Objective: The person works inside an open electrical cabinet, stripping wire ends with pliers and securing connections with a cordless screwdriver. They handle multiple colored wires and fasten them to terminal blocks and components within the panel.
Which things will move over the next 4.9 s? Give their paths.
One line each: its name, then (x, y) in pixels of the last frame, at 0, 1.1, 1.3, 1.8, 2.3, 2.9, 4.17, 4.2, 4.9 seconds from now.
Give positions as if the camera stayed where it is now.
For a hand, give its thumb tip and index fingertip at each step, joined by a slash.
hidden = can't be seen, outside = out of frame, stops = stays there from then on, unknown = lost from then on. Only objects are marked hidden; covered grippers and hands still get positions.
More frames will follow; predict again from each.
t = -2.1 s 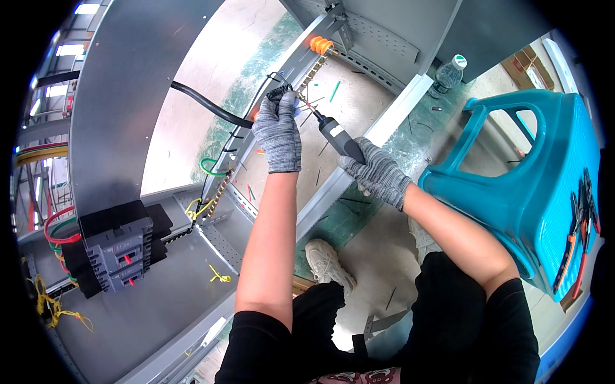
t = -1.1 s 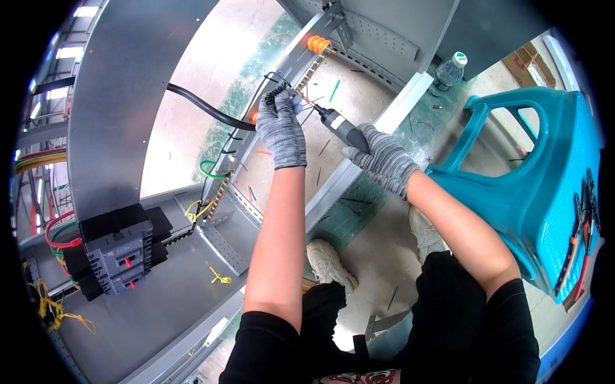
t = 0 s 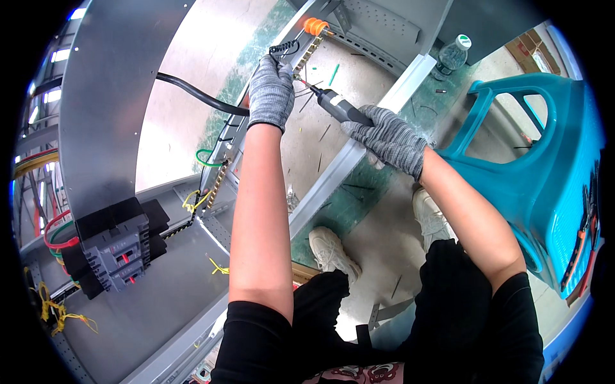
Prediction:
black cordless screwdriver with white label: (340, 108) (342, 107) (341, 107) (342, 107) (341, 107) (339, 105) (338, 106) (338, 106) (366, 56)
coiled black wire: (282, 48) (286, 49) (285, 49) (286, 49) (283, 49) (282, 48) (281, 52) (281, 51) (292, 61)
left hand: (284, 65)/(275, 61) (287, 69)/(277, 65) (286, 69)/(277, 66) (287, 68)/(276, 65) (286, 68)/(274, 64) (285, 69)/(274, 66) (286, 71)/(274, 66) (286, 71)/(274, 66) (280, 60)/(286, 49)
right hand: (347, 130)/(360, 133) (357, 134)/(365, 114) (357, 134)/(365, 113) (356, 134)/(364, 114) (355, 134)/(362, 115) (354, 131)/(361, 113) (355, 130)/(361, 112) (355, 131)/(362, 113) (341, 80)/(355, 71)

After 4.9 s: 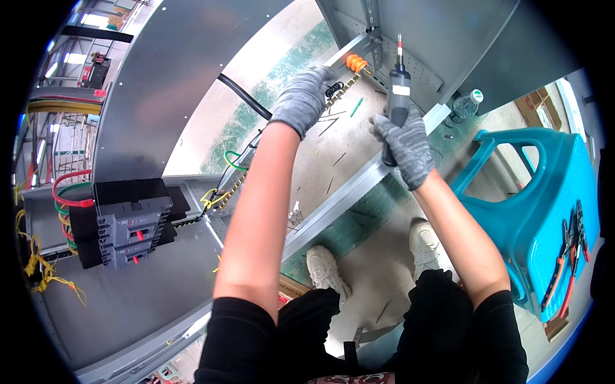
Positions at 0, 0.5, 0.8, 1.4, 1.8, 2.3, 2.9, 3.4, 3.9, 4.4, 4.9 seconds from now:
black cordless screwdriver with white label: (399, 99) (354, 69) (345, 77) (360, 86) (351, 87) (346, 82) (339, 84) (348, 77) (346, 82) (368, 82) (355, 83)
coiled black wire: (333, 89) (332, 78) (328, 88) (326, 110) (331, 96) (312, 82) (309, 92) (303, 88) (306, 88) (319, 88) (327, 80)
left hand: (323, 86)/(330, 77) (323, 71)/(323, 67) (317, 70)/(318, 59) (317, 100)/(323, 81) (327, 110)/(328, 83) (327, 85)/(326, 73) (311, 102)/(312, 77) (316, 89)/(312, 84) (317, 92)/(315, 85) (326, 109)/(320, 99) (336, 94)/(330, 93)
right hand: (375, 116)/(387, 110) (328, 90)/(340, 85) (328, 102)/(337, 90) (339, 108)/(347, 96) (330, 109)/(339, 89) (328, 104)/(342, 73) (325, 106)/(330, 88) (328, 101)/(339, 78) (334, 101)/(337, 86) (347, 100)/(351, 87) (333, 100)/(341, 88)

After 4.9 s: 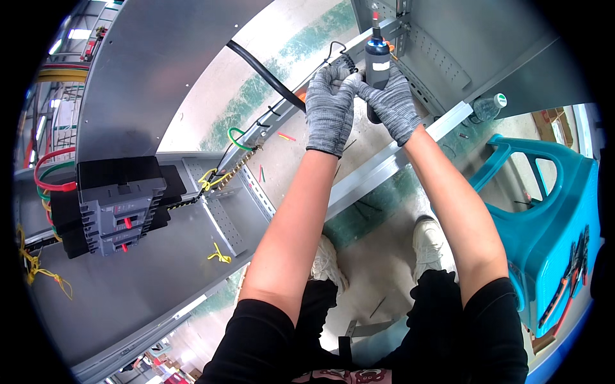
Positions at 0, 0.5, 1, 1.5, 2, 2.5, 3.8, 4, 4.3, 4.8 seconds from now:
black cordless screwdriver with white label: (378, 67) (390, 72) (373, 50) (362, 36) (358, 39) (360, 42) (390, 55) (387, 56) (384, 58) (383, 61)
coiled black wire: (347, 60) (340, 69) (351, 55) (343, 46) (337, 48) (333, 45) (307, 56) stops
left hand: (356, 76)/(349, 75) (356, 86)/(353, 75) (354, 85)/(352, 74) (360, 78)/(354, 71) (356, 79)/(350, 73) (355, 77)/(347, 68) (338, 76)/(333, 74) (339, 75)/(339, 74) (336, 74)/(332, 77) (333, 75)/(330, 77)
right hand: (352, 82)/(361, 71) (368, 83)/(373, 76) (351, 70)/(368, 50) (348, 61)/(353, 40) (344, 59)/(347, 36) (340, 57)/(347, 40) (375, 65)/(379, 48) (366, 71)/(376, 59) (366, 76)/(375, 65) (364, 77)/(374, 63)

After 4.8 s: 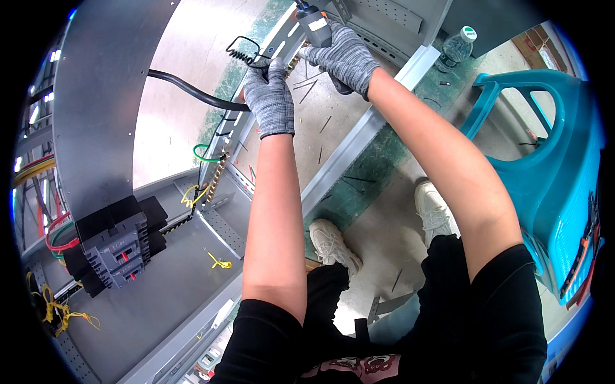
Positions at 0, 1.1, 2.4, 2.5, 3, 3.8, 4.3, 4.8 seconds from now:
black cordless screwdriver with white label: (318, 31) (287, 42) hidden hidden hidden hidden hidden hidden
left hand: (274, 62)/(274, 65) (229, 35)/(228, 34) (276, 364)/(274, 359) (280, 364)/(277, 359) (267, 361)/(263, 356) (278, 357)/(273, 351) (278, 354)/(271, 348) (282, 353)/(278, 347)
right hand: (302, 54)/(312, 36) (276, 66)/(289, 33) (480, 296)/(483, 288) (478, 299)/(480, 291) (473, 283)/(474, 278) (478, 261)/(482, 257) (476, 271)/(482, 266) (472, 273)/(477, 264)

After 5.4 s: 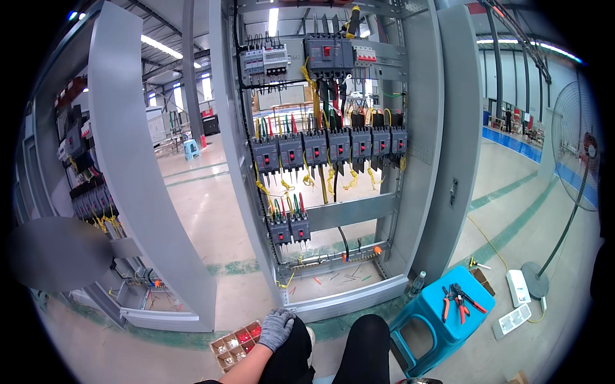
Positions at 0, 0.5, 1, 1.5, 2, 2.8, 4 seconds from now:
yellow and black cordless drill driver: (354, 21) (354, 21) (354, 21) (354, 21) (354, 21) (378, 23) (368, 89)
left hand: (292, 320)/(292, 318) (288, 321)/(289, 318) (294, 325)/(294, 321) (307, 326)/(307, 323) (311, 331)/(307, 330) (302, 220)/(306, 221) (341, 100)/(342, 103)
right hand: (402, 370)/(405, 367) (392, 341)/(393, 335) (365, 326)/(366, 319) (365, 331)/(371, 331) (365, 264)/(367, 266) (366, 13)/(363, 20) (355, 80)/(354, 82)

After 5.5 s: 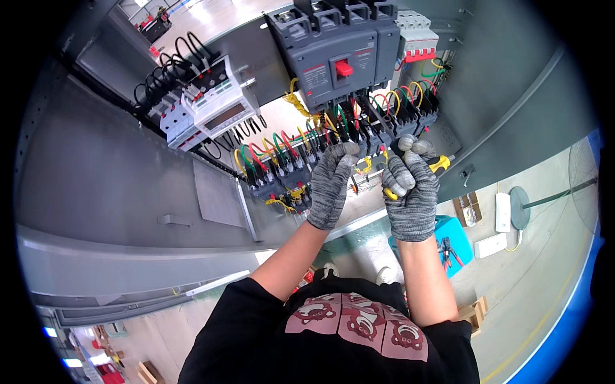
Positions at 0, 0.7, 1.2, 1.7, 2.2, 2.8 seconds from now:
yellow and black cordless drill driver: (421, 171) (409, 160) hidden hidden hidden hidden
left hand: (349, 159)/(355, 150) (367, 101)/(373, 110) (451, 178)/(438, 156) (459, 157)/(451, 145) (457, 161)/(446, 145) (456, 152)/(447, 142)
right hand: (412, 157)/(419, 148) (408, 155)/(418, 151) (399, 153)/(385, 138) (408, 150)/(398, 136) (409, 145)/(395, 128) (413, 140)/(396, 118)

